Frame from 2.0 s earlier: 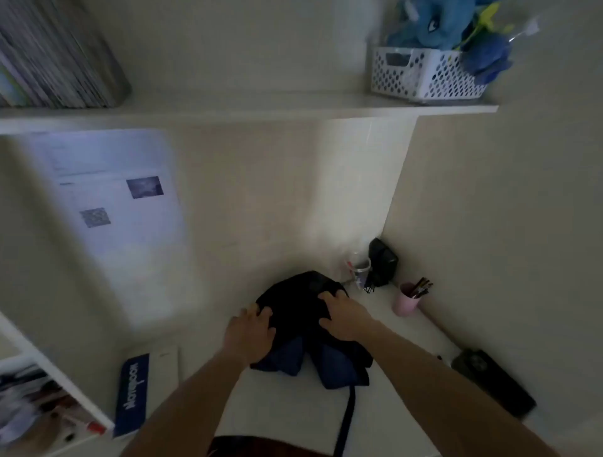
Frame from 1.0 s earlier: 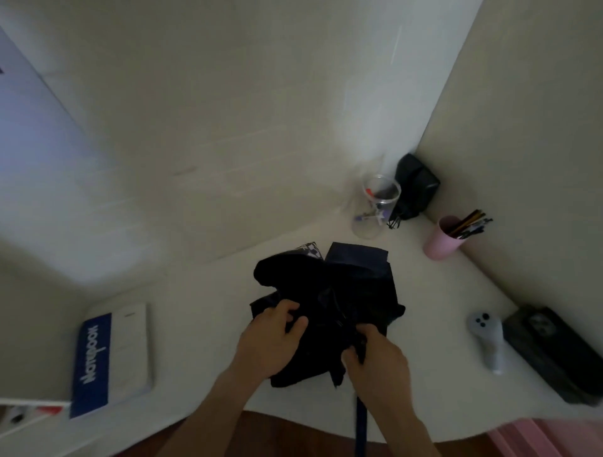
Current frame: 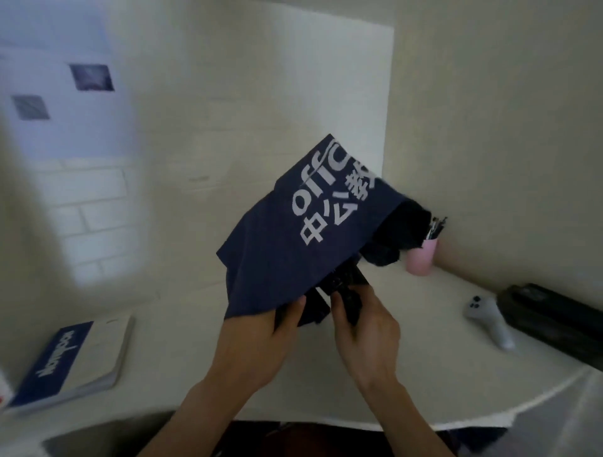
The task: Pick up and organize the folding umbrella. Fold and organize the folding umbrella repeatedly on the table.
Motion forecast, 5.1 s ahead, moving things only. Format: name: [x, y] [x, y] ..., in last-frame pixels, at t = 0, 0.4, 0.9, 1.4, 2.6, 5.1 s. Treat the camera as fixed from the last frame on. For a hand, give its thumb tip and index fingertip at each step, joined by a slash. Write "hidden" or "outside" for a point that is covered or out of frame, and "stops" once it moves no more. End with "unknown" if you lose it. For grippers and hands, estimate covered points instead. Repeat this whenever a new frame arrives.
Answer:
navy blue folding umbrella: [316, 231] [395, 73] outside [307, 123] [253, 315] hidden
left hand: [303, 300]/[301, 272] [86, 216]/[56, 174] outside [155, 176]/[177, 170] [198, 308]/[200, 312] unknown
right hand: [337, 296]/[345, 295] [384, 219]/[359, 233] [393, 184]/[366, 216] [349, 224]/[334, 237] [230, 299]/[258, 272] unknown

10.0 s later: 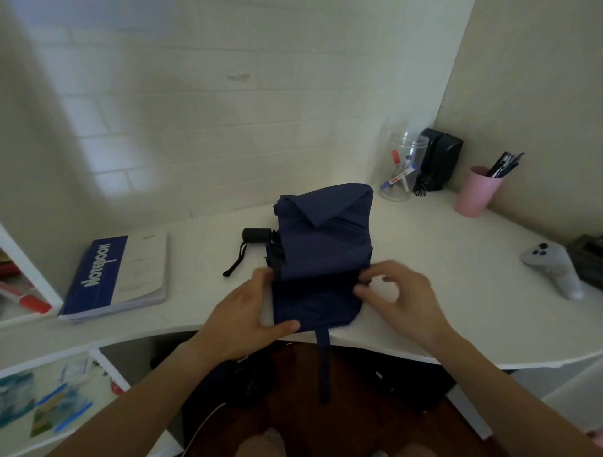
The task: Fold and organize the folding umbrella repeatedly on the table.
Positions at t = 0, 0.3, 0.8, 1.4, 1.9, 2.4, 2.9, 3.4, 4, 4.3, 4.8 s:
left hand: [300, 323]/[279, 270] [303, 289]/[289, 265] [304, 284]/[301, 261] [294, 293]/[297, 277] [295, 295]/[300, 285] [297, 326]/[295, 310] [318, 305]/[318, 289] [313, 308]/[321, 279] [312, 297]/[321, 269] [308, 296]/[295, 270] [287, 264]/[283, 263]
right hand: [358, 289]/[361, 272] [356, 271]/[361, 261] [361, 287]/[360, 245] [353, 287]/[353, 263] [367, 290]/[372, 284] [356, 317]/[355, 307] [337, 315]/[336, 298] [326, 306]/[325, 269] [352, 214]/[356, 210] [356, 270]/[357, 258] [358, 277]/[355, 268]

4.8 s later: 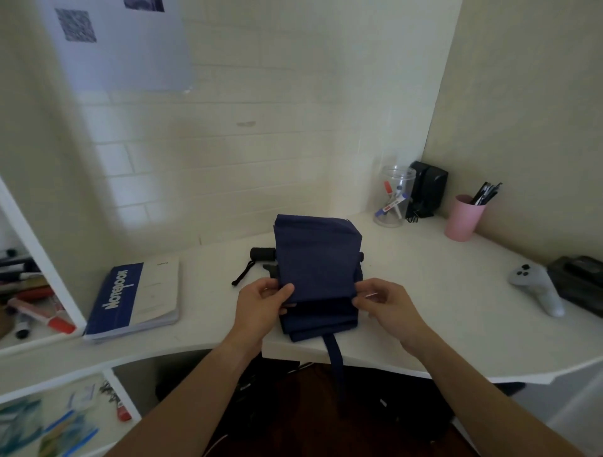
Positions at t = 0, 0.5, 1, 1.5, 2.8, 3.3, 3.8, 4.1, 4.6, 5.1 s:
left hand: [290, 286]/[286, 286] [288, 314]/[283, 278] [299, 323]/[299, 311] [300, 327]/[296, 300] [307, 327]/[309, 305] [326, 317]/[334, 304] [333, 319]/[345, 299] [330, 319]/[342, 300] [308, 322]/[316, 298] [312, 311]/[320, 301]
right hand: [354, 298]/[351, 289] [353, 299]/[357, 288] [348, 320]/[352, 311] [328, 322]/[321, 291] [343, 266]/[350, 259] [351, 248]/[359, 244] [354, 271]/[364, 247] [345, 286]/[353, 268] [345, 308]/[347, 307] [344, 328]/[338, 298]

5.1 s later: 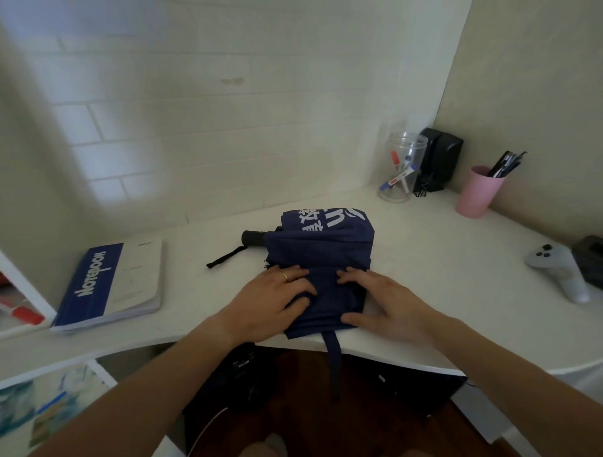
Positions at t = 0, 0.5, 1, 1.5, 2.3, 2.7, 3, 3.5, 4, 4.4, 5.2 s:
navy blue folding umbrella: [318, 262] [319, 261] [318, 260] [319, 261] [315, 269] [316, 269] [320, 275] [324, 275] [325, 274] [325, 277] [327, 283]
left hand: [308, 298]/[317, 286] [328, 324]/[343, 312] [327, 327]/[341, 312] [325, 329]/[339, 319] [300, 322]/[305, 292] [296, 321]/[305, 294] [298, 326]/[295, 302] [294, 315]/[295, 298] [293, 319]/[288, 287] [293, 319]/[284, 285] [288, 326]/[294, 294]
right hand: [344, 317]/[338, 283] [362, 286]/[360, 284] [351, 312]/[356, 303] [338, 310]/[326, 282] [331, 247]/[323, 229] [341, 302]/[340, 305] [342, 319]/[340, 319] [346, 318]/[349, 306] [356, 301]/[372, 275] [357, 306]/[363, 300] [359, 319]/[376, 284]

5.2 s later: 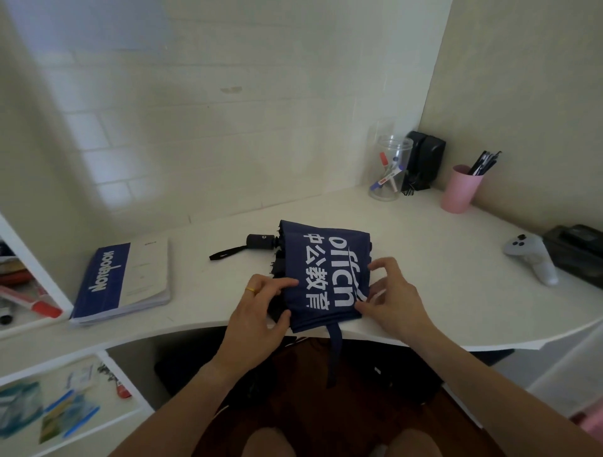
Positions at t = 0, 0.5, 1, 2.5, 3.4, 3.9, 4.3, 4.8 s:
left hand: [289, 311]/[294, 282] [316, 297]/[306, 299] [306, 321]/[336, 292] [285, 285]/[285, 276] [270, 287]/[269, 278] [291, 308]/[295, 261] [280, 311]/[301, 289] [292, 293]/[302, 279]
right hand: [353, 303]/[368, 271] [343, 297]/[347, 306] [331, 240]/[325, 222] [338, 279]/[361, 227] [353, 304]/[341, 303] [359, 317]/[338, 312] [361, 295]/[350, 278] [340, 302]/[344, 277]

